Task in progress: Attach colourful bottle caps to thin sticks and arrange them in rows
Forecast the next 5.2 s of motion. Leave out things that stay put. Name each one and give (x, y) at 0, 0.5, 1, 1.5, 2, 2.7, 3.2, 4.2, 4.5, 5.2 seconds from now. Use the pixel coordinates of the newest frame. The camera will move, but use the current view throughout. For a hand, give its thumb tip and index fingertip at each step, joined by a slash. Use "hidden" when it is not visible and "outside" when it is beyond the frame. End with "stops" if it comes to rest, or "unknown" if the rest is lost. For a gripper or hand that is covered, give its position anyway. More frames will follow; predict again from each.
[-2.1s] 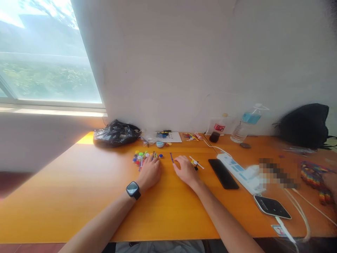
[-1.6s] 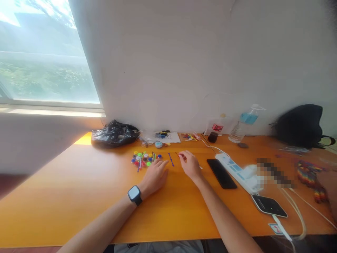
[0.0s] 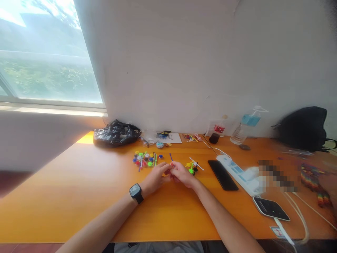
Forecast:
red stick: (171, 171) (173, 171) (178, 163) hidden hidden (188, 163) stops
red cap: (169, 168) (165, 164) (161, 161) stops
yellow stick: (189, 165) (189, 165) (189, 165) (189, 165) (189, 165) (189, 165) (187, 164) (182, 156) (173, 162) (173, 167)
yellow cap: (189, 165) (189, 165) (189, 165) (189, 165) (189, 165) (189, 165) (185, 162) (181, 158) (172, 162) (172, 169)
left hand: (171, 177)/(172, 175) (170, 177)/(173, 175) (163, 165)/(169, 164) (167, 173)/(173, 170) (166, 170)/(170, 166) (160, 169)/(163, 173) (167, 173)/(165, 167) (165, 171)/(164, 158) (168, 168)/(169, 158) (170, 173)/(174, 169)
right hand: (167, 169)/(170, 170) (167, 169)/(170, 170) (176, 165)/(175, 157) (179, 162)/(177, 164) (178, 162)/(178, 160) (167, 170)/(162, 170) (193, 160)/(188, 161) (180, 153)/(182, 156) (172, 160)/(173, 162) (171, 172)/(172, 169)

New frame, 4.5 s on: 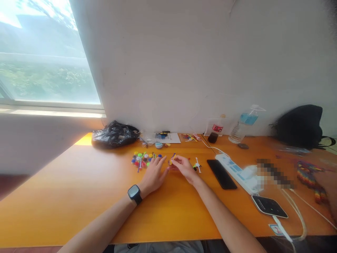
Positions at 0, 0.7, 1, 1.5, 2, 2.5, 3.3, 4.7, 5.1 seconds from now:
yellow stick: (172, 162) (172, 167) (171, 171) (171, 177) (172, 167) (173, 161) stops
yellow cap: (171, 162) (171, 169) (170, 169) (169, 169) (164, 166) (164, 166) hidden hidden hidden
green stick: (192, 166) (192, 166) (192, 166) (192, 166) (192, 166) (192, 166) (181, 162) (172, 175) (179, 174)
green cap: (190, 170) (190, 170) (190, 170) (190, 170) (190, 170) (190, 170) (180, 161) (172, 174) (169, 174)
left hand: (168, 168)/(168, 158) (170, 173)/(173, 169) (169, 177)/(170, 176) (166, 171)/(169, 172) (162, 170)/(162, 174) (164, 170)/(164, 173) (169, 169)/(170, 163) (170, 179)/(172, 178) (168, 179)/(170, 176)
right hand: (171, 160)/(172, 162) (170, 172)/(171, 169) (170, 173)/(172, 170) (169, 168)/(172, 169) (175, 163)/(174, 158) (170, 170)/(168, 167) (179, 156)/(178, 152) (173, 175)/(174, 170) (173, 169)/(176, 168)

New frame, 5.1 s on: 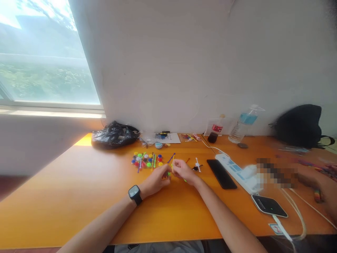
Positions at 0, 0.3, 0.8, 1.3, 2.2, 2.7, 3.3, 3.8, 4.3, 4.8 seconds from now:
green stick: (179, 174) (181, 160) (186, 157) stops
black stick: (196, 167) (195, 166) (192, 164) (172, 171) (180, 164) hidden hidden (187, 165) stops
black cap: (196, 168) (196, 166) (196, 163) (170, 169) (168, 168) (170, 170) (170, 170) hidden hidden hidden
white stick: (198, 164) (198, 164) (198, 164) (198, 164) (198, 164) (176, 170) (176, 169) (170, 163) (169, 165) (173, 166)
white cap: (197, 164) (197, 164) (197, 164) (197, 164) (197, 164) (175, 168) (176, 165) (170, 165) (169, 167) (172, 168)
left hand: (167, 179)/(170, 176) (169, 179)/(168, 178) (170, 175)/(173, 171) (172, 173)/(172, 170) (165, 170)/(169, 169) (168, 172)/(169, 175) (171, 178)/(174, 177) (169, 169)/(170, 166) (169, 168)/(169, 165) (170, 172)/(172, 170)
right hand: (173, 169)/(176, 168) (186, 156)/(185, 157) (193, 167)/(194, 167) (171, 168)/(173, 167) (179, 165)/(177, 163) (176, 165)/(176, 165) (175, 166)/(176, 166) (169, 169)/(169, 163) (168, 169)/(169, 164) (171, 169)/(174, 167)

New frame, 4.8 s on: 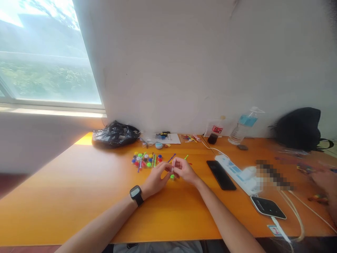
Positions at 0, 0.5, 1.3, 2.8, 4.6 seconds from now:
blue stick: (172, 158) (172, 158) (172, 158) (181, 156) (179, 157)
yellow stick: (172, 161) (172, 161) (172, 161) (180, 168) hidden
white stick: (173, 167) (175, 168) (183, 171) (181, 165) hidden
left hand: (170, 172)/(173, 170) (172, 174)/(175, 175) (170, 171)/(170, 170) (176, 184)/(178, 171) unknown
right hand: (171, 169)/(174, 167) (172, 171)/(175, 168) (181, 159)/(186, 160) (180, 161)/(178, 162) (178, 164)/(176, 161)

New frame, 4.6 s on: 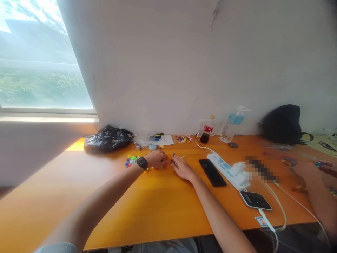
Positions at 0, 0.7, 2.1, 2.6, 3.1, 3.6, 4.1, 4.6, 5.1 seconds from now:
blue stick: (173, 157) (170, 162) (167, 159) hidden hidden hidden hidden (162, 159) (161, 159)
green stick: (182, 157) (170, 164) (169, 159) (167, 157) stops
right hand: (172, 164)/(170, 162) (173, 162)/(171, 157) (176, 150)/(170, 149) (167, 156)/(164, 157) (175, 163)/(173, 164) (171, 159)/(168, 157) (165, 158)/(163, 156) (167, 154)/(162, 156) (168, 153)/(166, 160)

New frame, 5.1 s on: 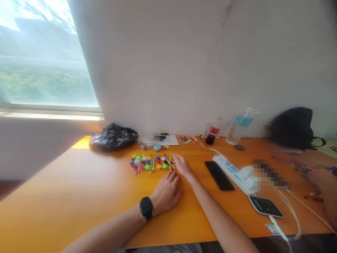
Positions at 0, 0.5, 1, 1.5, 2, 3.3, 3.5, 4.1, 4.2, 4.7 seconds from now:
green stick: (171, 160) (171, 163) (171, 167) (170, 167) (171, 164) (170, 161) stops
bunch of small colourful pieces: (186, 140) (186, 140) (186, 140) (186, 140) (186, 140) (186, 140) (186, 140) (187, 143) (189, 148) (186, 169)
left hand: (181, 190)/(182, 183) (181, 190)/(183, 180) (181, 190)/(183, 184) (180, 189)/(181, 184) (181, 189)/(182, 181) (182, 189)/(183, 174) (182, 190)/(183, 180) (182, 190)/(181, 188) (181, 190)/(182, 188) (180, 183)/(183, 175)
right hand: (173, 154)/(170, 160) (169, 159)/(167, 157) (170, 157)/(165, 157) (169, 157)/(165, 157) (173, 155)/(171, 162) (170, 154)/(165, 156) (176, 152)/(174, 152) (185, 152)/(185, 148) (186, 157)/(187, 152) (187, 166)/(187, 167)

